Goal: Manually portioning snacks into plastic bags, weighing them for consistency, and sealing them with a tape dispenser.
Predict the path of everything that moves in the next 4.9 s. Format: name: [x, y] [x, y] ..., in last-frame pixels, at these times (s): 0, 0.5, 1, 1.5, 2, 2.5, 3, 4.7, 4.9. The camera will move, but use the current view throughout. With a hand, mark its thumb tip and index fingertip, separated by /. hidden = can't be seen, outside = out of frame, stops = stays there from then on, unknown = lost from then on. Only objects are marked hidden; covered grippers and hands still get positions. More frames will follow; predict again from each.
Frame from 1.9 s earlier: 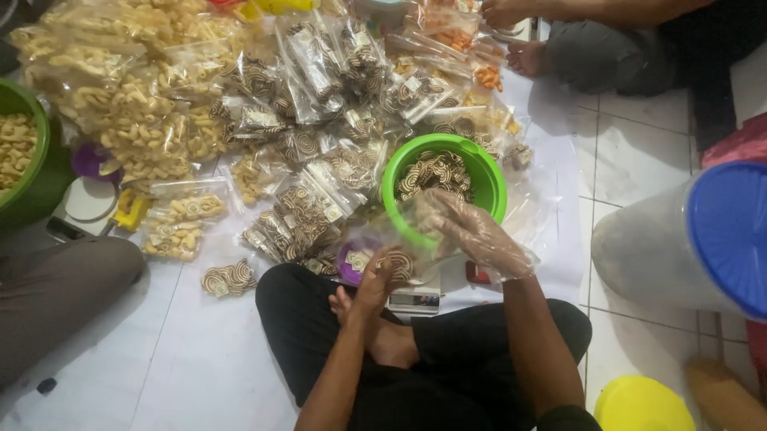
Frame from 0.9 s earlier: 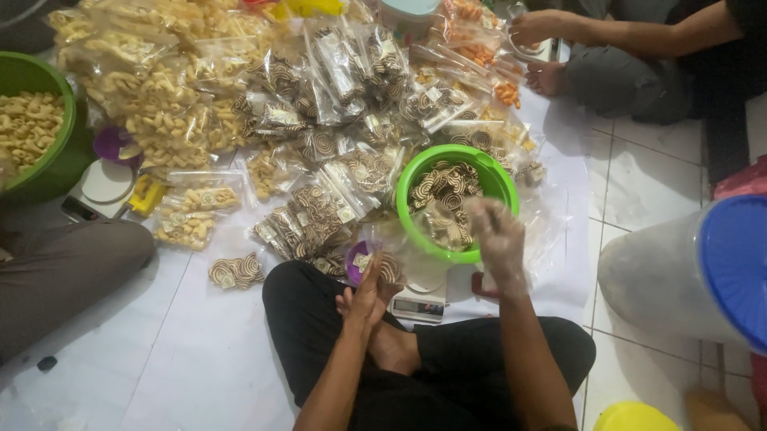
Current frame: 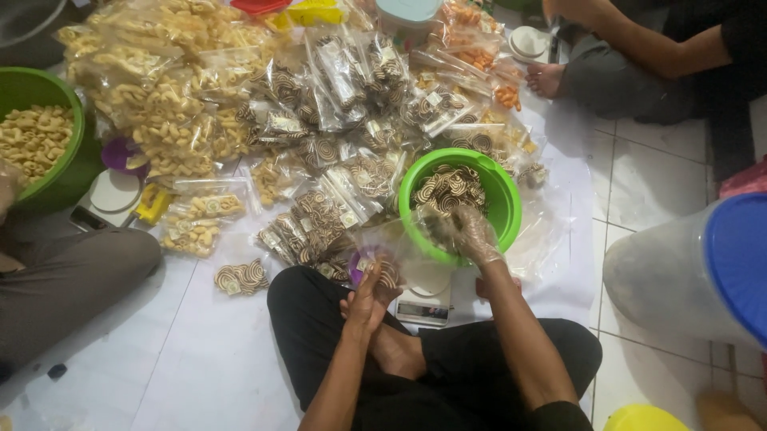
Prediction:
clear plastic bag of spiral snacks: [394, 262] [394, 260] [409, 264] [475, 280] [506, 301] [508, 303] [512, 311] [505, 307] [507, 306]
left hand: [378, 268]/[382, 257] [381, 266]/[382, 256] [402, 268]/[397, 251] [472, 294]/[476, 301] [499, 285]/[513, 291] [495, 265]/[541, 274] [528, 281]/[544, 284] [506, 290]/[525, 291] [488, 325]/[480, 328]
right hand: [444, 224]/[448, 218] [472, 197]/[481, 195] [444, 234]/[432, 219] [515, 288]/[493, 271] [554, 311]/[540, 297] [549, 315]/[542, 299] [558, 322]/[548, 310] [549, 320]/[542, 309] [549, 318]/[541, 306]

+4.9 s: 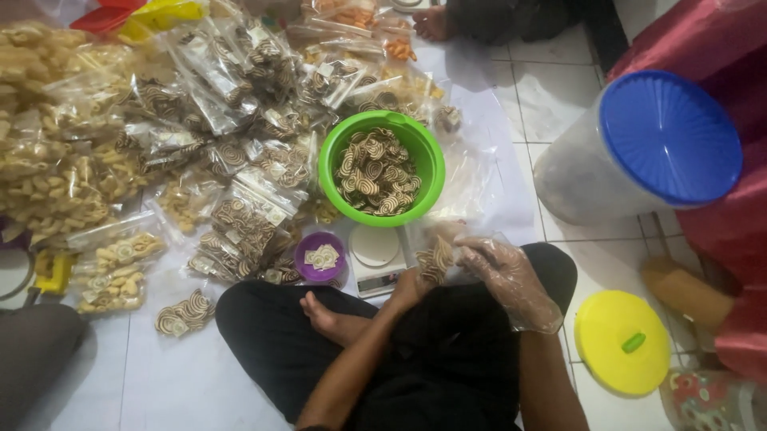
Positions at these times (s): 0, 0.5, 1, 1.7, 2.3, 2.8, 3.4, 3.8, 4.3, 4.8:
clear plastic bag of spiral snacks: [439, 255] [409, 250] [385, 250] [352, 263] [348, 264] [349, 262] [344, 256] [340, 251] [341, 259] [341, 260]
left hand: [437, 277]/[431, 282] [403, 335]/[399, 309] [352, 272]/[341, 252] [320, 256]/[320, 254] [320, 258]/[320, 255] [320, 255]/[321, 251] [322, 255]/[322, 248] [331, 257]/[326, 247] [327, 261]/[326, 253] [333, 261]/[326, 256]
right hand: [459, 254]/[452, 245] [434, 248]/[424, 240] [418, 241]/[407, 236] [386, 200]/[381, 193] [378, 202]/[376, 194] [386, 180]/[388, 169] [370, 195]/[367, 189] [351, 211]/[344, 205] [374, 222]/[373, 198] [383, 216]/[384, 211]

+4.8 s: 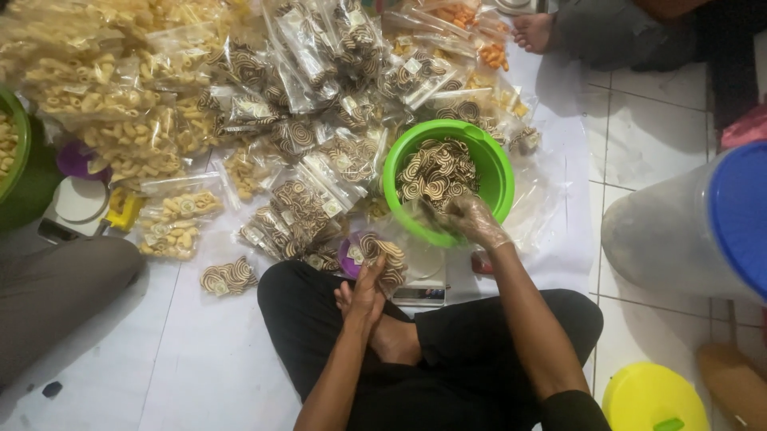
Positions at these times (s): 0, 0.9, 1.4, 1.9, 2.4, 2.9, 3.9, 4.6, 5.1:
left hand: [384, 258]/[376, 248] [383, 256]/[370, 251] [377, 257]/[377, 245] [387, 262]/[378, 247] [380, 257]/[384, 248] [365, 242]/[364, 248] [369, 255]/[380, 243] [386, 266]/[381, 248] [377, 261]/[379, 249]
right hand: [444, 225]/[445, 219] [426, 241]/[418, 231] [422, 244]/[410, 229] [420, 226]/[420, 221] [424, 206]/[429, 181] [438, 208]/[420, 187] [420, 223]/[408, 213] [420, 211]/[427, 191] [445, 193]/[443, 190]

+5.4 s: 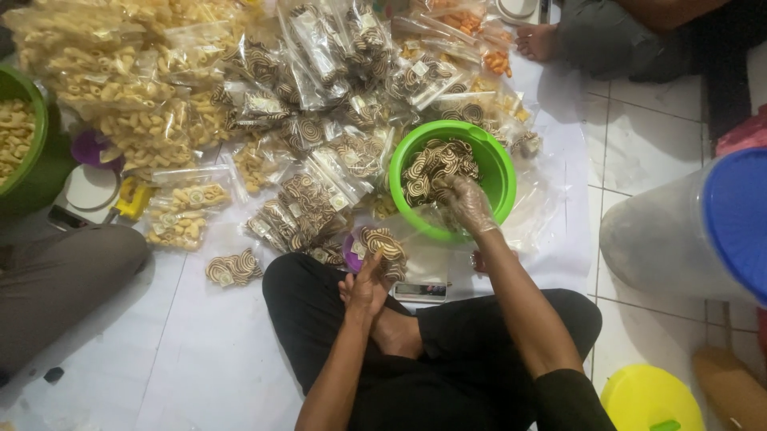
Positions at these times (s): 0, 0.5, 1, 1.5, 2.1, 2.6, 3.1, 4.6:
clear plastic bag of spiral snacks: [391, 249] [389, 247] [391, 247] [389, 247] [383, 248] [346, 254] [333, 258] [380, 260]
handful of spiral snacks: hidden [461, 185] [433, 232] [424, 220] [393, 241] hidden hidden hidden
left hand: [380, 256]/[382, 245] [379, 254]/[383, 243] [389, 258]/[384, 244] [390, 260]/[383, 245] [369, 250]/[377, 242] [320, 249]/[343, 239] [315, 257]/[330, 249] [378, 261]/[373, 244]
right hand: [444, 194]/[443, 184] [462, 180]/[464, 176] [434, 236]/[432, 233] [428, 220]/[425, 220] [418, 242]/[407, 237] [404, 206]/[397, 192] [359, 245]/[360, 233] [386, 263]/[386, 261]

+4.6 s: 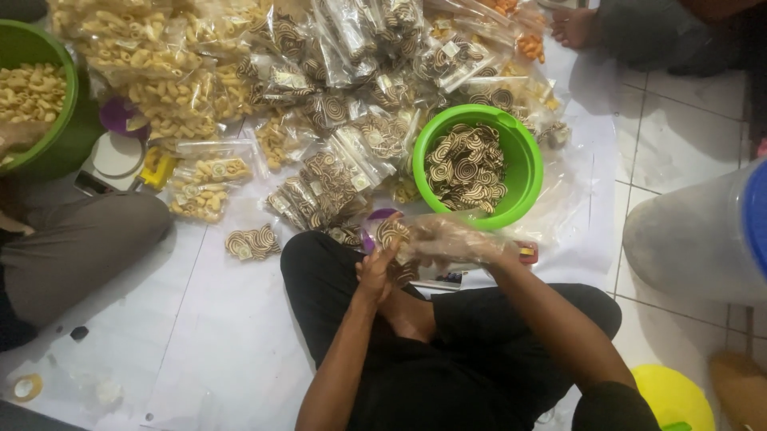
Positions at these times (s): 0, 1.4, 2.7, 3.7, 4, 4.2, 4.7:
clear plastic bag of spiral snacks: [398, 243] [406, 232] [452, 239] [446, 233] [442, 237] [441, 238] [448, 236]
left hand: [395, 244]/[390, 227] [389, 226]/[396, 224] [433, 219]/[431, 213] [444, 223]/[436, 217] [438, 230]/[435, 226] stops
right hand: [406, 245]/[405, 244] [419, 236]/[423, 209] [473, 217]/[464, 216] [469, 226]/[476, 207] [451, 225]/[460, 223] [444, 222]/[457, 223] [478, 202]/[481, 199]

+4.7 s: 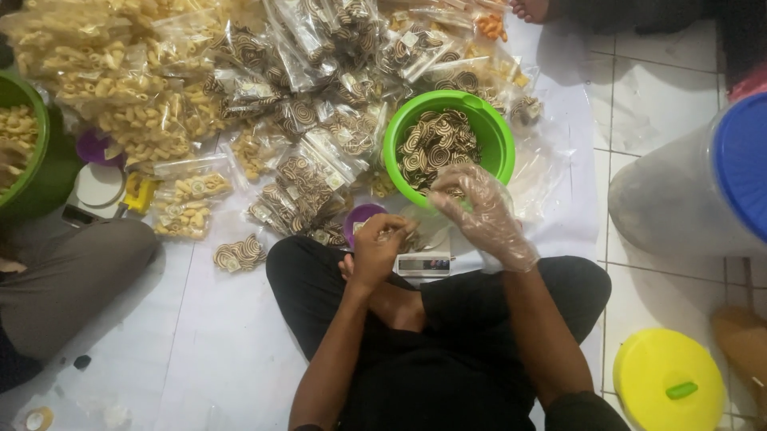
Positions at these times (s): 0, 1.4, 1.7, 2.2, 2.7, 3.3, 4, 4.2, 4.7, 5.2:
clear plastic bag of spiral snacks: [417, 229] [425, 218] [425, 219] [425, 219] [430, 221] [429, 227] [428, 229] [429, 229] [431, 237] [431, 242]
left hand: [412, 229]/[406, 227] [401, 218]/[394, 214] [407, 221]/[395, 204] [407, 214]/[399, 204] [399, 203]/[398, 193] [406, 222]/[407, 213] [398, 224]/[408, 213] [407, 231]/[409, 214] [408, 221]/[408, 215] [411, 241]/[412, 224]
right hand: [433, 192]/[439, 189] [457, 218]/[456, 215] [454, 226]/[455, 200] [453, 216]/[454, 201] [464, 197]/[470, 193] [458, 217]/[461, 215] [468, 218]/[454, 210] [454, 229]/[452, 216] [464, 221]/[461, 218] [451, 239]/[449, 224]

